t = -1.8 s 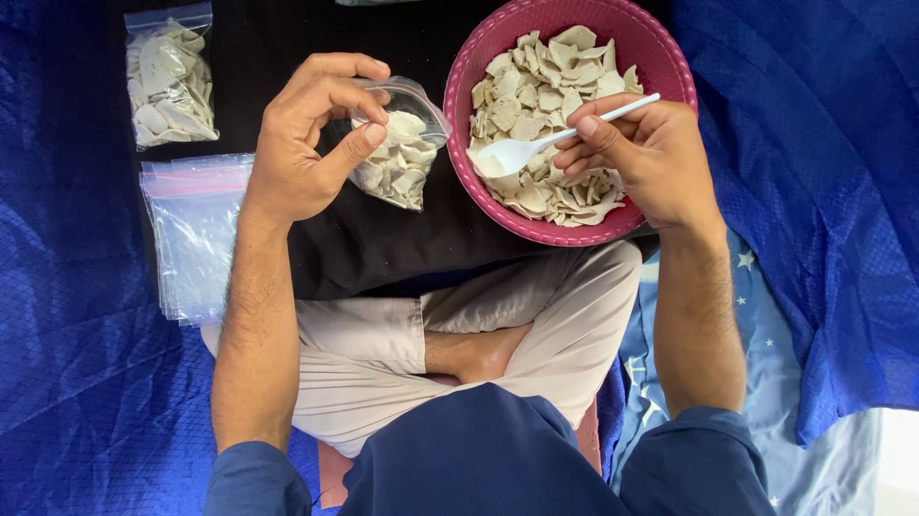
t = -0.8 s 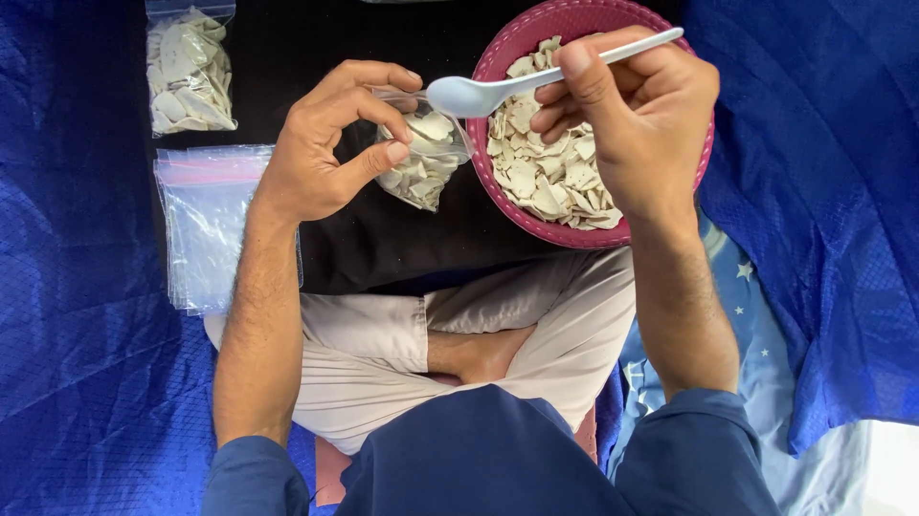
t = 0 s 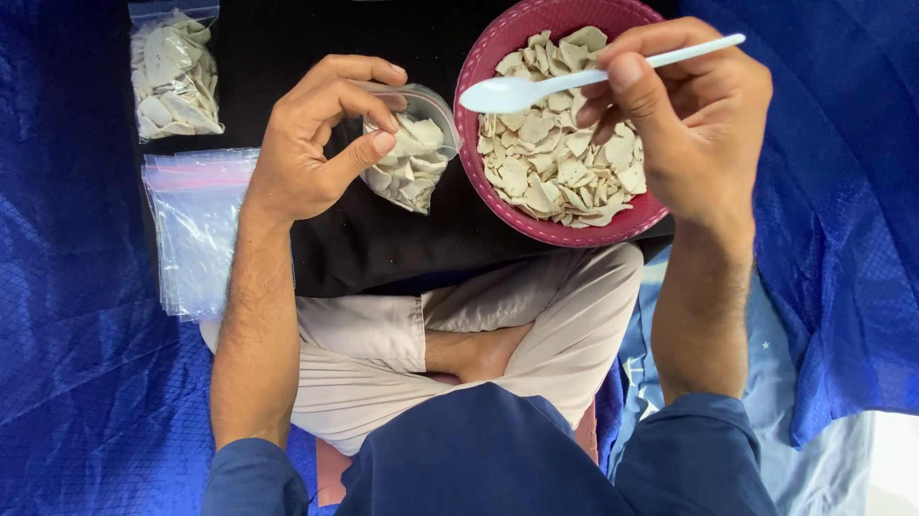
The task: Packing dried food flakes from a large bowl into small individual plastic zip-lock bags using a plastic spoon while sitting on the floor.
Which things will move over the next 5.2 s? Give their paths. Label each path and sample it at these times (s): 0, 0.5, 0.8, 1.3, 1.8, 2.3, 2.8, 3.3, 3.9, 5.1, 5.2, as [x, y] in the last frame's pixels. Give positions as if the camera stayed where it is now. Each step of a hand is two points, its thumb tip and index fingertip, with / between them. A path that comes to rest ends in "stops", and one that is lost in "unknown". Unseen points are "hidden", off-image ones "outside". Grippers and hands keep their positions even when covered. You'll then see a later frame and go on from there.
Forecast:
white plastic spoon: [589, 76] [520, 151] [531, 159] [548, 151] [568, 154] [561, 117] [581, 149] [549, 171] [540, 179] [562, 175] [569, 173]
small zip-lock bag of flakes: [408, 149] [406, 164] [407, 168] [408, 171] [406, 179] [414, 185] [416, 185] [420, 184] stops
left hand: [394, 142]/[388, 132] [403, 136]/[394, 125] [400, 143]/[392, 129] [399, 154]/[391, 138] [397, 165]/[387, 150] [410, 174]/[400, 157] [414, 174]/[403, 159] [409, 174]/[399, 160] [410, 174]/[400, 159] [428, 178]/[420, 163] [429, 179]/[419, 164]
right hand: [617, 65]/[615, 55] [540, 174]/[518, 155] [541, 173]/[537, 159] [559, 156]/[553, 144] [589, 147]/[582, 139] [590, 110]/[584, 100] [591, 148]/[592, 135] [559, 175]/[553, 167] [546, 184]/[549, 177] [572, 182]/[572, 166] [584, 177]/[580, 163]

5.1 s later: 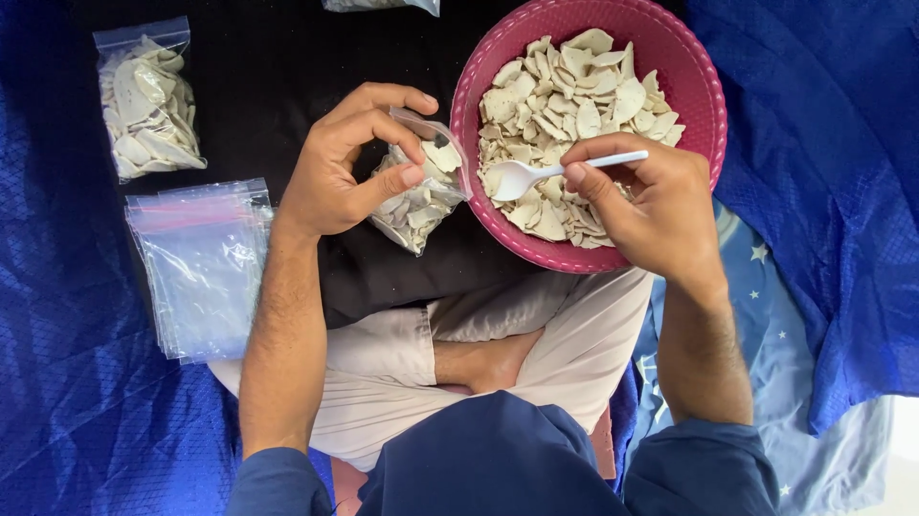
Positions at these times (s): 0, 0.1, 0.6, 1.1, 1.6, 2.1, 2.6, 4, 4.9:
white plastic spoon: [560, 169] [566, 166] [610, 135] [605, 132] [557, 174] [589, 174] [590, 175] [556, 154] [606, 136]
right hand: [571, 176]/[570, 160] [583, 170]/[578, 156] [647, 134]/[643, 116] [613, 134]/[624, 119] [566, 180]/[563, 165] [607, 175]/[605, 160] [614, 173]/[612, 156] [563, 159]/[561, 144] [643, 133]/[638, 116]

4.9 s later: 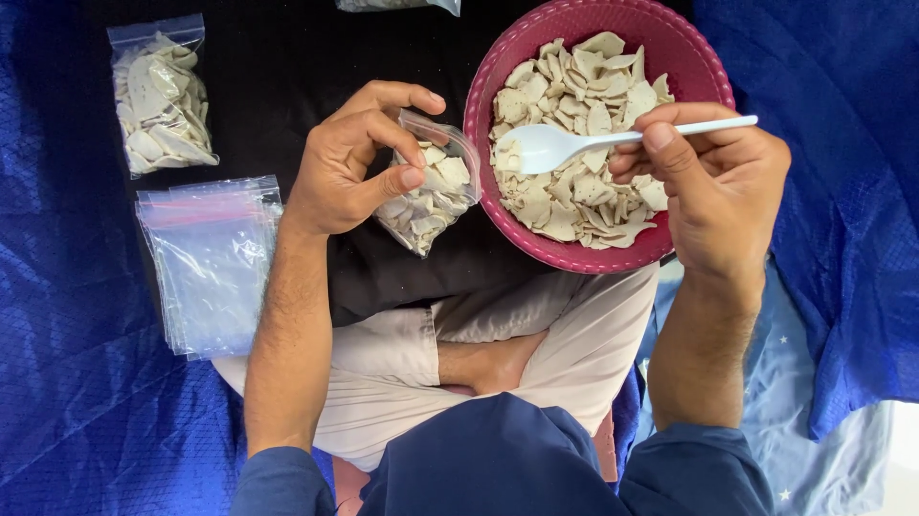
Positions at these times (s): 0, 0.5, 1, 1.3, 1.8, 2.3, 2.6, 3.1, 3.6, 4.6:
white plastic spoon: [617, 138] [624, 133] [581, 165] [579, 154] [587, 138] [617, 131] [590, 136] [627, 140] [574, 156] [595, 144]
right hand: [655, 135]/[650, 118] [640, 134]/[650, 119] [589, 175]/[586, 160] [584, 159]/[586, 145] [607, 138]/[604, 125] [645, 128]/[645, 112] [601, 150]/[616, 126] [632, 136]/[643, 123] [580, 160]/[583, 149] [618, 134]/[616, 122]

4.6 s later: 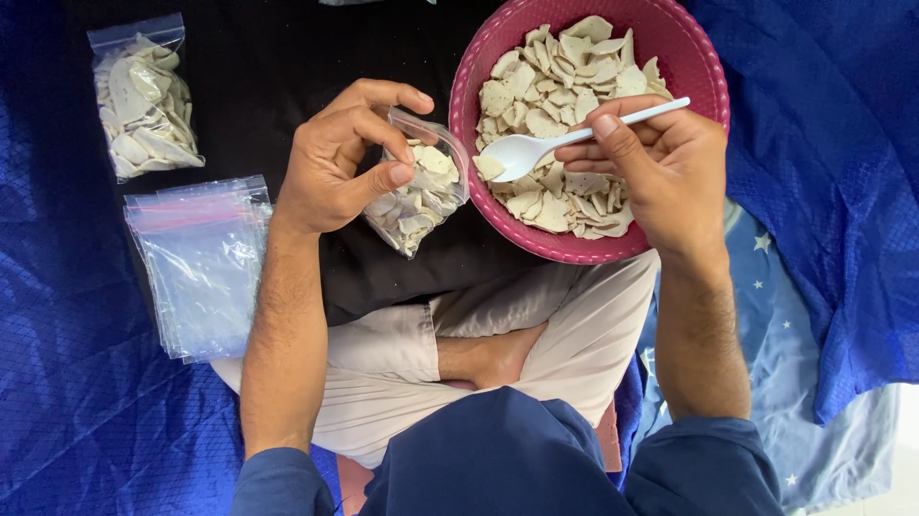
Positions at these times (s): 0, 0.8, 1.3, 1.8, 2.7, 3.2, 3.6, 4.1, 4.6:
white plastic spoon: [577, 136] [608, 102] [552, 149] [573, 139] [603, 141] [507, 171] stops
small zip-lock bag of flakes: [416, 186] [420, 187] [418, 186] [418, 187] [415, 186] [391, 171] [368, 191] [342, 180] [324, 187]
left hand: [414, 176]/[403, 161] [421, 180]/[407, 165] [418, 180]/[404, 165] [418, 182]/[404, 164] [418, 165]/[404, 152] [395, 125]/[370, 119] [353, 156]/[321, 163] [335, 211]/[313, 169] [346, 222]/[294, 153]
right hand: [600, 125]/[598, 114] [628, 95]/[636, 82] [561, 149]/[560, 140] [595, 127]/[594, 117] [613, 141]/[621, 129] [595, 228]/[630, 173] [397, 271]/[437, 180] [349, 256]/[342, 202] [338, 237]/[341, 174]

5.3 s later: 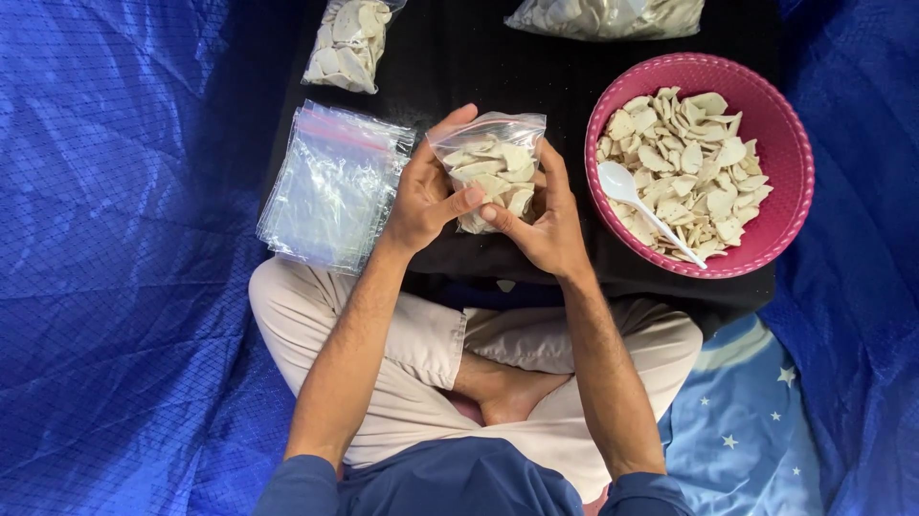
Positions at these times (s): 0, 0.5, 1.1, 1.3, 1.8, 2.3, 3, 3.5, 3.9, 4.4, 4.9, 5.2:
left hand: [487, 197]/[471, 111] [495, 204]/[482, 120] [479, 188]/[478, 136] [479, 184]/[482, 133] [458, 144]/[473, 137] [467, 142]/[481, 136] [468, 141]/[482, 139] [468, 140]/[482, 138] [469, 140]/[484, 137] [469, 138]/[486, 138] [472, 141]/[489, 140] [478, 145]/[492, 143]
right hand: [477, 212]/[523, 134] [502, 196]/[537, 126] [509, 191]/[517, 145] [507, 189]/[514, 144] [507, 191]/[515, 149] [526, 151]/[524, 129] [524, 145]/[519, 143] [529, 144]/[527, 137] [533, 144]/[530, 144] [536, 151]/[538, 144] [525, 154]/[530, 138] [512, 157]/[518, 150]

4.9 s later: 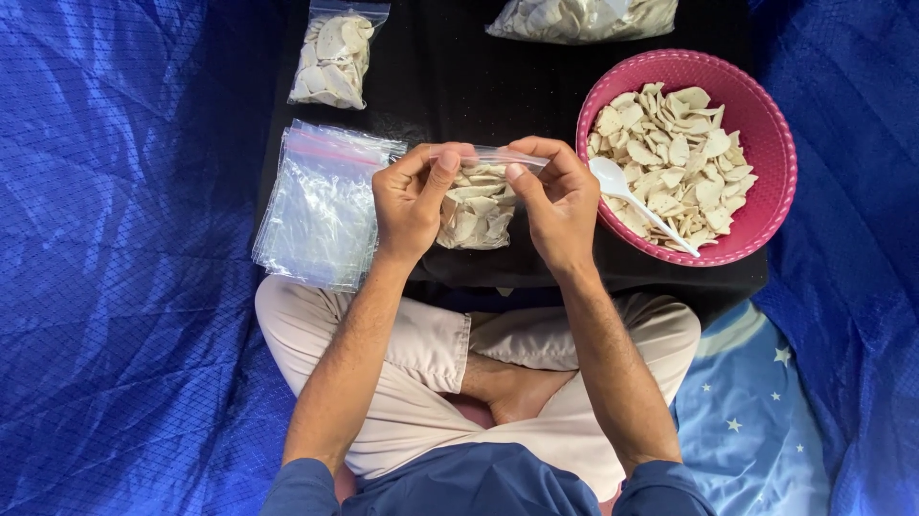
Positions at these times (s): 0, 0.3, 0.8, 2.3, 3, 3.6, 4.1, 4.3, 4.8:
small zip-lock bag of flakes: [477, 196] [479, 198] [481, 200] [425, 62] [402, 47] [399, 32] [406, 39] [405, 41] [400, 45]
left hand: [454, 156]/[469, 155] [460, 159]/[473, 158] [470, 162]/[473, 154] [408, 186]/[386, 152] [400, 175]/[378, 142] [400, 176]/[378, 140] [402, 175]/[379, 142] stops
right hand: [506, 166]/[509, 151] [493, 171]/[498, 164] [497, 172]/[500, 170] [415, 48]/[457, 32] [388, 114]/[402, 35] [397, 105]/[393, 43] [400, 104]/[390, 60] [405, 106]/[393, 67] [406, 112]/[389, 75]

